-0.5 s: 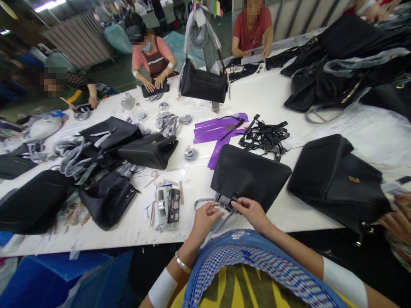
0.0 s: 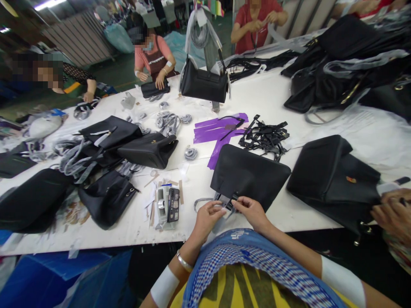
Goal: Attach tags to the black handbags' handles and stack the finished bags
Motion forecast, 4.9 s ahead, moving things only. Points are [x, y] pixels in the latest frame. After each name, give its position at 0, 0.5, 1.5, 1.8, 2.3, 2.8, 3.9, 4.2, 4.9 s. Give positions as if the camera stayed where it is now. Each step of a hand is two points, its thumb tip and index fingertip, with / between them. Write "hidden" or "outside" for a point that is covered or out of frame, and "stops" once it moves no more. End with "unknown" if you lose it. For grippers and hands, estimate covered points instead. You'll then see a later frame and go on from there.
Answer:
left hand: [226, 211]/[222, 204] [227, 213]/[222, 203] [223, 211]/[219, 204] [223, 210]/[219, 204] [225, 216]/[225, 214] [226, 215]/[226, 211] [226, 213]/[226, 210] [225, 211]/[225, 209] [234, 194]/[230, 194]

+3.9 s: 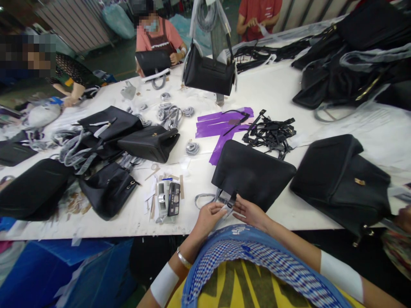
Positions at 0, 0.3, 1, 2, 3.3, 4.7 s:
black handbag with wrapped handles: [252, 174] [252, 174] [257, 173] [263, 174] [266, 204] [239, 189]
left hand: [228, 211]/[227, 208] [227, 208]/[227, 207] [237, 192]/[232, 191] [259, 251]/[252, 250] [241, 157]/[233, 158] [231, 167]/[234, 168]
right hand: [236, 196]/[235, 202] [235, 199]/[232, 200] [238, 196]/[238, 198] [242, 201]/[241, 202] [262, 170]/[259, 173] [266, 145]/[264, 147]

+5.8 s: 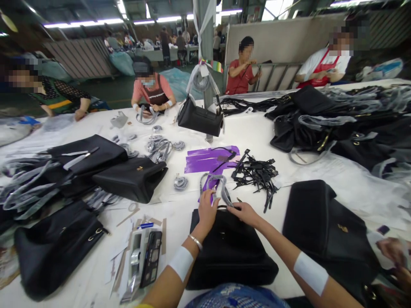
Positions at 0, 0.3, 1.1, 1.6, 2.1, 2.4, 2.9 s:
black handbag with wrapped handles: [230, 249] [237, 251] [247, 271] stops
black leather strap tag: [236, 204] [233, 206] [229, 208] [227, 214] stops
left hand: [220, 199]/[220, 194] [225, 210]/[227, 206] [220, 215]/[219, 213] [227, 216]/[224, 218] [224, 213]/[226, 211] [232, 224]/[227, 209] [224, 216]/[222, 212]
right hand: [228, 208]/[229, 213] [233, 209]/[231, 211] [239, 212]/[237, 207] [228, 217]/[226, 216] [230, 218]/[227, 208] [231, 217]/[224, 213] [229, 217]/[224, 212]

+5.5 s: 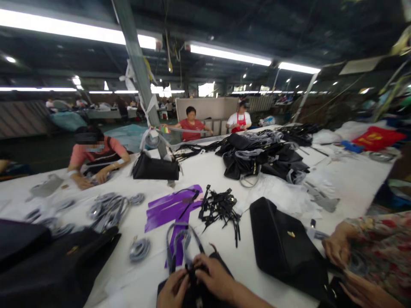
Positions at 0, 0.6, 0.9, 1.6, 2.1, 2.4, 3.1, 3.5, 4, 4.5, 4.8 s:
black leather strap tag: [191, 270] [193, 268] [193, 269] [193, 271] [199, 273] [194, 287] [195, 296] [196, 290] [195, 289] [198, 288] [198, 288]
white paper strip: hidden hidden hidden hidden hidden hidden hidden [114, 292] [132, 280] outside outside
left hand: [190, 271]/[190, 268] [190, 278]/[191, 269] [190, 278]/[191, 271] [192, 280]/[195, 270] [197, 294]/[197, 287] [201, 307]/[204, 300] [191, 257]/[195, 265] [120, 289]/[111, 289] [136, 281]/[134, 277] outside outside
right hand: [200, 272]/[192, 265] [199, 269]/[195, 266] [198, 272]/[196, 270] [195, 267]/[196, 266] [199, 250]/[201, 253] [197, 279]/[197, 289] [195, 299]/outside [195, 296]/[195, 298] [194, 298]/[193, 299] [199, 283]/[198, 284] [200, 284]/[199, 283]

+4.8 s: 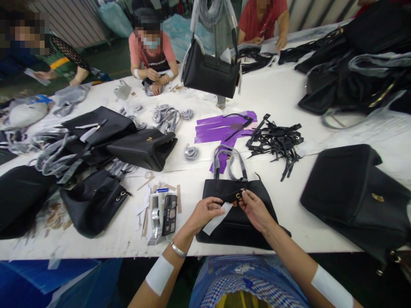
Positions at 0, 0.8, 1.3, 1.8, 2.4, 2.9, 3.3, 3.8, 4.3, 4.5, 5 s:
black handbag with wrapped handles: [240, 214] [240, 214] [240, 214] [240, 214] [240, 214] [240, 214] [240, 214] [240, 214] [240, 214] [240, 214] [238, 225]
white paper strip: [218, 218] [217, 215] [218, 220] [220, 220] [220, 221] [220, 219] [223, 218] [225, 213] [229, 212] [230, 208] [229, 206]
left hand: [226, 212]/[223, 202] [221, 205]/[220, 201] [228, 207]/[225, 199] [231, 208]/[228, 197] [232, 211]/[226, 191] [231, 205]/[226, 192] [233, 201]/[229, 193] [234, 195]/[230, 189] [237, 193]/[233, 188] [236, 190]/[233, 186] [231, 189]/[230, 188]
right hand: [243, 193]/[241, 192] [240, 196]/[238, 194] [237, 198]/[235, 195] [235, 200]/[233, 198] [235, 199]/[235, 197] [236, 196]/[232, 200] [235, 198]/[234, 200] [236, 192]/[233, 193] [239, 188]/[236, 190] [240, 188]/[237, 191] [238, 195]/[235, 194]

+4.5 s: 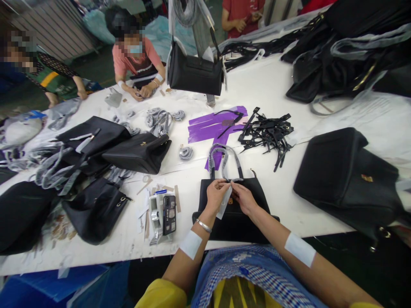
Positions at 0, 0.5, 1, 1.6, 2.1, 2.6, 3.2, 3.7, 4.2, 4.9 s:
black handbag with wrapped handles: [235, 211] [234, 218] [234, 219] [234, 219] [235, 223] [226, 217] [221, 216] [222, 211] [213, 229] [229, 224]
black leather strap tag: [230, 184] [230, 186] [229, 190] [228, 190] [230, 195] [225, 194] [221, 193] [218, 195] [212, 198] [224, 195]
white paper strip: [224, 202] [224, 201] [226, 195] [227, 193] [229, 198] [224, 194] [221, 195] [216, 195] [212, 199] [223, 201]
left hand: [229, 185]/[226, 181] [224, 184]/[224, 183] [226, 194]/[226, 194] [224, 194]/[225, 194] [230, 199]/[233, 203] [224, 198]/[226, 194] [220, 199]/[223, 196] [220, 197]/[221, 194] unknown
right hand: [233, 182]/[230, 185] [231, 189]/[230, 188] [229, 190]/[229, 194] [228, 192]/[227, 194] [229, 196]/[233, 201] [149, 245]/[152, 244] [145, 259]/[146, 260] [148, 261]/[150, 262] [201, 214]/[205, 219] [225, 197]/[231, 203]

